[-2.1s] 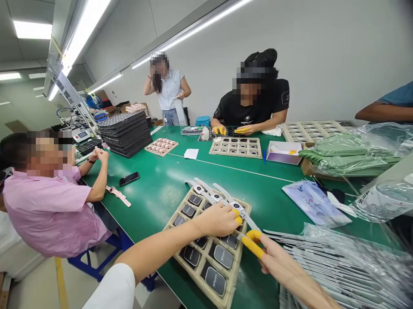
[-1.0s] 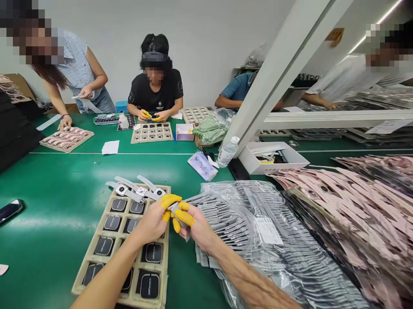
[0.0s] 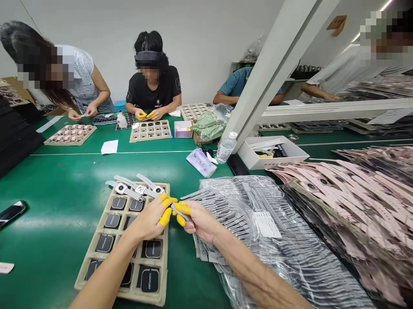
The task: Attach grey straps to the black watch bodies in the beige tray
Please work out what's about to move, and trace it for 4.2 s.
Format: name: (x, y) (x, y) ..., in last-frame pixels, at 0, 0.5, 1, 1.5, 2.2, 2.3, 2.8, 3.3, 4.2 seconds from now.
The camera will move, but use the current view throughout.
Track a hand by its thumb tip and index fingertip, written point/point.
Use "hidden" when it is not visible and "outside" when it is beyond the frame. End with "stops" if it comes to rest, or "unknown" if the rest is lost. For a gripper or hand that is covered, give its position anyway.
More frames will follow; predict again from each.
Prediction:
black square watch body: (170, 206) (170, 203) (156, 193) (144, 184) (168, 199) (170, 200) (170, 203) (171, 201) (163, 200)
pair of grey watch straps: (181, 214) (182, 214) (178, 205) (162, 198) (178, 221) (173, 215) (170, 225) (169, 225) (165, 200)
right hand: (171, 207)/(178, 213) (172, 204)/(174, 211) (173, 199)/(175, 203) (171, 194)/(176, 198) (173, 207)/(174, 208) (174, 208)/(176, 207) (173, 208)/(176, 209) (173, 207)/(175, 209) (169, 207)/(173, 210)

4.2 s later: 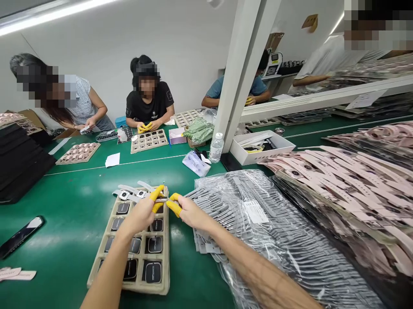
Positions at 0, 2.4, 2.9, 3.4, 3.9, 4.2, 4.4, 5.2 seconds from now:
black square watch body: (160, 200) (155, 209) (155, 209) (155, 209) (155, 209) (155, 209) (155, 209) hidden
black square watch body: hidden hidden hidden (184, 250) (180, 201) (174, 202) (171, 203) (153, 208)
pair of grey watch straps: (163, 201) (166, 215) (166, 215) (166, 215) (166, 215) (166, 215) hidden hidden
pair of grey watch straps: hidden (186, 197) (184, 195) (183, 196) (194, 185) (170, 229) (159, 251) (167, 225)
right hand: (164, 205)/(170, 207) (184, 192)/(189, 189) (182, 191)/(187, 190) (179, 189)/(186, 188) (185, 183)/(192, 188) unknown

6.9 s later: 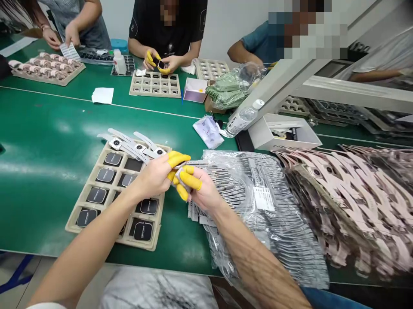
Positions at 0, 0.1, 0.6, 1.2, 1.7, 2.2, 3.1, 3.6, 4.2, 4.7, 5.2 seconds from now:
black square watch body: (179, 165) (178, 166) (176, 162) (176, 164) (176, 164) (176, 164) (175, 166) (128, 136) (174, 162) (175, 161) (177, 161)
pair of grey watch straps: (183, 180) (185, 179) (186, 174) (187, 178) (188, 179) (187, 178) (182, 179) (159, 159) (181, 189) (183, 189) (178, 184)
left hand: (171, 169)/(192, 158) (170, 169)/(192, 159) (171, 166)/(186, 155) (171, 167)/(189, 158) (169, 169)/(187, 158) (169, 168)/(187, 155) (174, 170)/(183, 162) (144, 132)/(135, 132) (171, 166)/(185, 157) (169, 167)/(186, 155) (173, 166)/(186, 155)
right hand: (182, 170)/(178, 179) (183, 170)/(179, 179) (185, 162)/(182, 173) (183, 165)/(181, 176) (184, 165)/(180, 175) (185, 164)/(179, 174) (182, 165)/(182, 173) (173, 167)/(171, 181) (182, 167)/(179, 171) (184, 167)/(181, 172) (187, 164)/(184, 169)

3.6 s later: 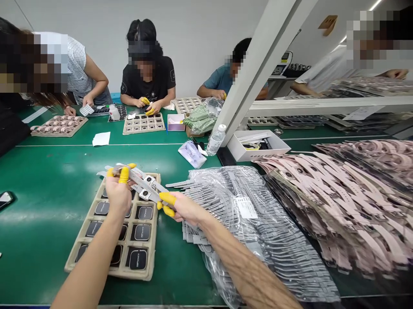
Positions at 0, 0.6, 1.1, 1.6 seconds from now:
black square watch body: (120, 173) (160, 187) stops
pair of grey watch straps: (146, 187) (167, 211) (168, 210) (164, 207)
left hand: (131, 168)/(126, 168) (158, 191)/(168, 182) stops
right hand: (156, 192)/(159, 205) (161, 191)/(163, 195) (162, 191)/(165, 195) (166, 188)/(168, 192)

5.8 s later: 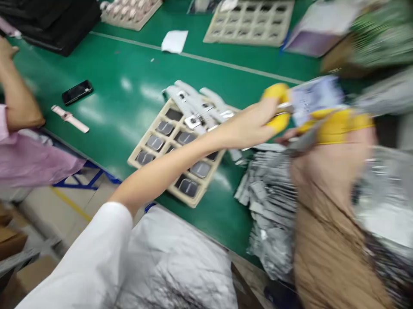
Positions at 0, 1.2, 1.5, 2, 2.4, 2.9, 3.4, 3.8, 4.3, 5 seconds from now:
black square watch body: (284, 107) (285, 111) (287, 103) (273, 114) (272, 114) (256, 125) (265, 122) (270, 108) (236, 66) (274, 113)
pair of grey watch straps: (308, 137) (351, 118) (356, 112) (349, 117) (342, 125) (322, 126) (324, 128) (329, 131) (280, 104) (287, 139)
left hand: (282, 115)/(282, 132) (251, 122)/(299, 107) (261, 119)/(300, 103) (246, 125)/(286, 107) (248, 125)/(284, 108) (244, 135)/(259, 128) (251, 131)/(265, 126) (264, 120)/(272, 108) (252, 70)/(237, 68) (250, 120)/(283, 110)
right hand: (335, 105)/(319, 116) (306, 114)/(281, 127) (313, 111)/(284, 124) (309, 112)/(278, 128) (307, 113)/(280, 129) (288, 120)/(276, 136) (289, 118)/(270, 135) (309, 106)/(273, 125) (283, 114)/(270, 128) (297, 116)/(279, 128)

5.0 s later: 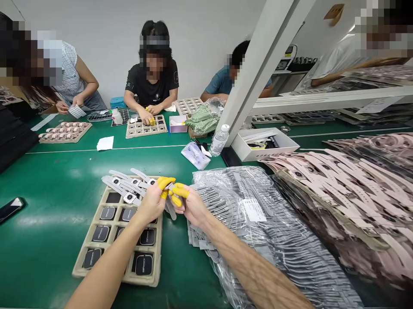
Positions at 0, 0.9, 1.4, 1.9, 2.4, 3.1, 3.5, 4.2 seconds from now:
black square watch body: (168, 186) (169, 183) (143, 195) (139, 197) (106, 199) (111, 194) stops
pair of grey watch straps: (170, 206) (175, 192) (156, 203) (156, 206) (98, 222) (108, 190) (103, 190) (103, 190)
pair of grey watch straps: hidden hidden (190, 189) (190, 189) (181, 190) (179, 188) (182, 172) (187, 185)
left hand: (164, 190)/(175, 180) (161, 187)/(170, 171) (115, 194)/(122, 195) (112, 206)/(122, 205) (99, 195)/(104, 198) (106, 187)/(101, 185) (144, 220)/(148, 216) unknown
right hand: (171, 190)/(173, 194) (170, 189)/(173, 191) (164, 207)/(172, 213) (166, 216)/(167, 220) (186, 188)/(184, 185) (188, 189)/(185, 187) (185, 177)/(184, 175) (183, 177)/(178, 183)

